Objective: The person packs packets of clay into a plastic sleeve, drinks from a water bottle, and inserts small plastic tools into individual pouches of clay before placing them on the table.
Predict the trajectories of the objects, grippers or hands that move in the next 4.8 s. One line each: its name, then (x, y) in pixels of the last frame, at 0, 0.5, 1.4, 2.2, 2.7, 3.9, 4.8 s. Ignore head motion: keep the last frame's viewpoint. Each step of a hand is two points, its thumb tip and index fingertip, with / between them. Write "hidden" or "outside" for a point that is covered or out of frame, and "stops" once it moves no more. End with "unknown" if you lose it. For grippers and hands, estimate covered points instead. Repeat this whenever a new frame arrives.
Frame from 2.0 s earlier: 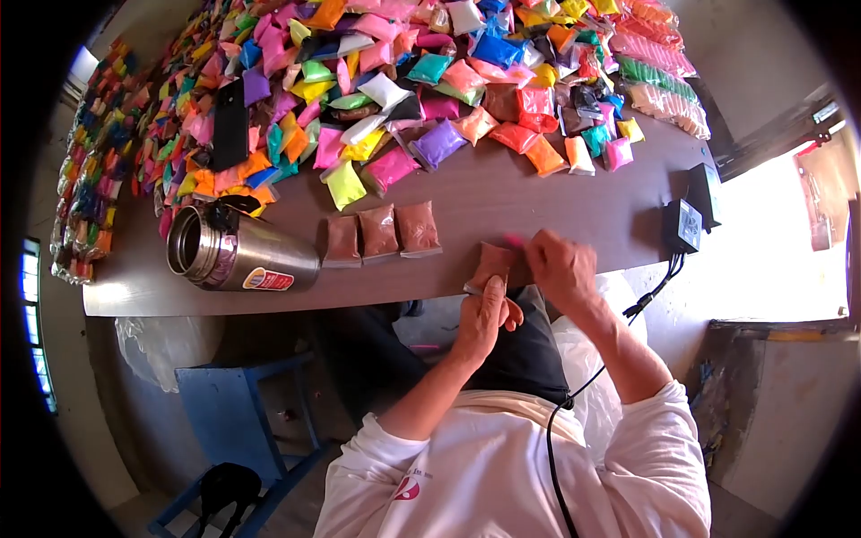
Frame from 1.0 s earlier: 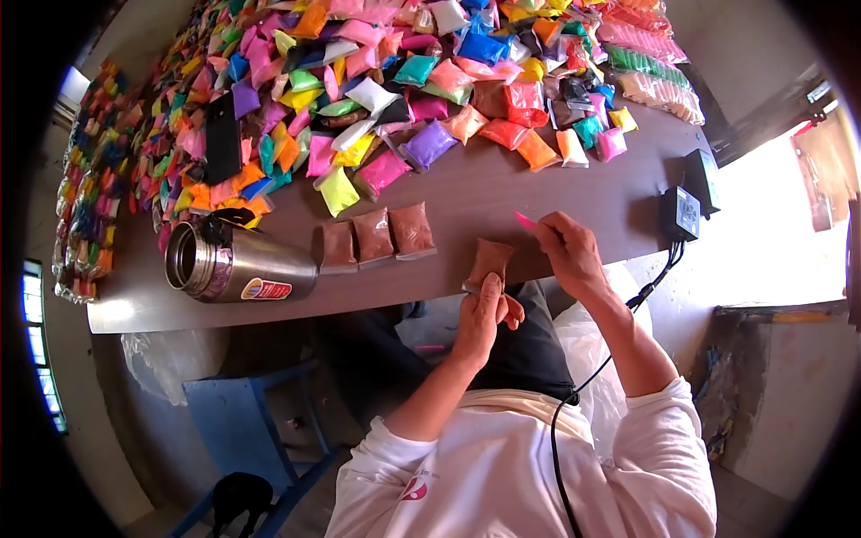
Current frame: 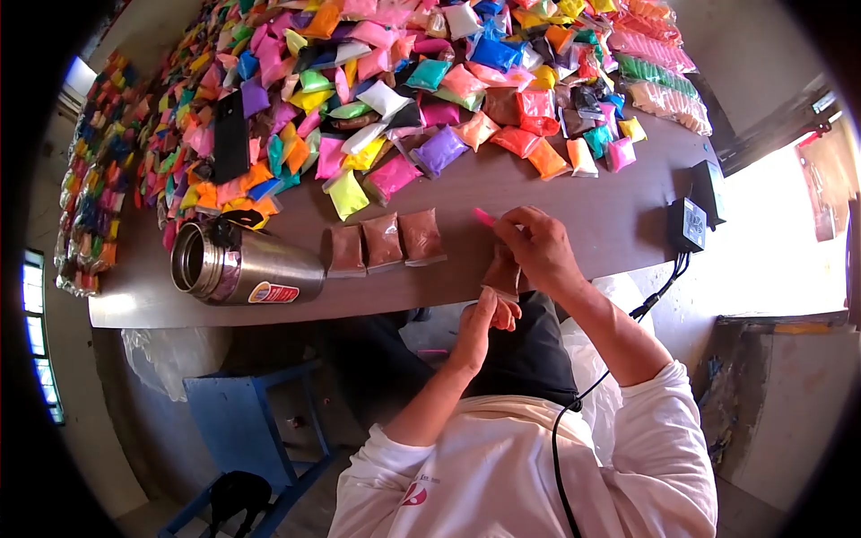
small pink plastic tool: (486, 218) (504, 272) (507, 269) (507, 259) (455, 222) (390, 162) (354, 118)
brown clay pouch: (503, 272) (502, 267) (503, 265) (497, 262) (453, 233) stops
left hand: (484, 288)/(504, 325) (493, 282)/(509, 323) (499, 277)/(516, 309) (504, 279)/(512, 320) (441, 321)/(439, 346) (438, 314)/(442, 333) (430, 315)/(437, 334)
right hand: (502, 227)/(504, 222) (523, 276)/(527, 276) (524, 270)/(535, 273) (511, 271)/(513, 252) (469, 230)/(464, 215) (390, 163)/(386, 158) (356, 124)/(358, 114)

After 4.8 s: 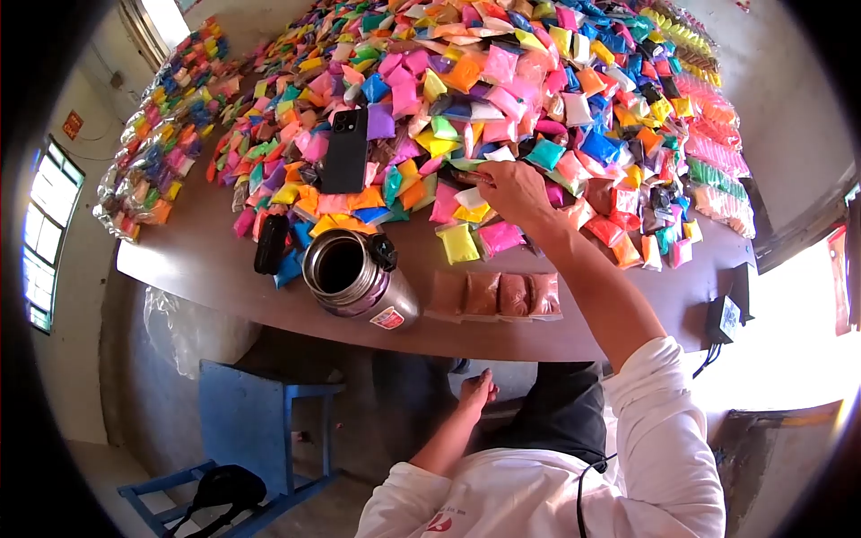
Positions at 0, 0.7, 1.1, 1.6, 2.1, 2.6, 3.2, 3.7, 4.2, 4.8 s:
small pink plastic tool: (482, 178) (578, 230) (623, 328) (619, 325) (630, 338) (593, 345) (607, 322) (590, 321) stops
brown clay pouch: (461, 176) (532, 241) (585, 337) (585, 345) (585, 345) (585, 342) (584, 341) (583, 337) stops
left hand: (489, 368)/(491, 387) (496, 369)/(491, 389) (554, 360)/(550, 389) (597, 354)/(593, 384) (594, 351)/(594, 386) (596, 350)/(590, 383) (590, 350)/(581, 382) (597, 347)/(596, 362) (598, 344)/(601, 346) (593, 347)/(596, 342)
right hand: (484, 183)/(484, 174) (558, 235)/(552, 244) (604, 332)/(607, 320) (611, 332)/(606, 321) (635, 341)/(630, 344) (604, 352)/(611, 351) (619, 323)/(628, 328) (605, 321)/(614, 323) stops

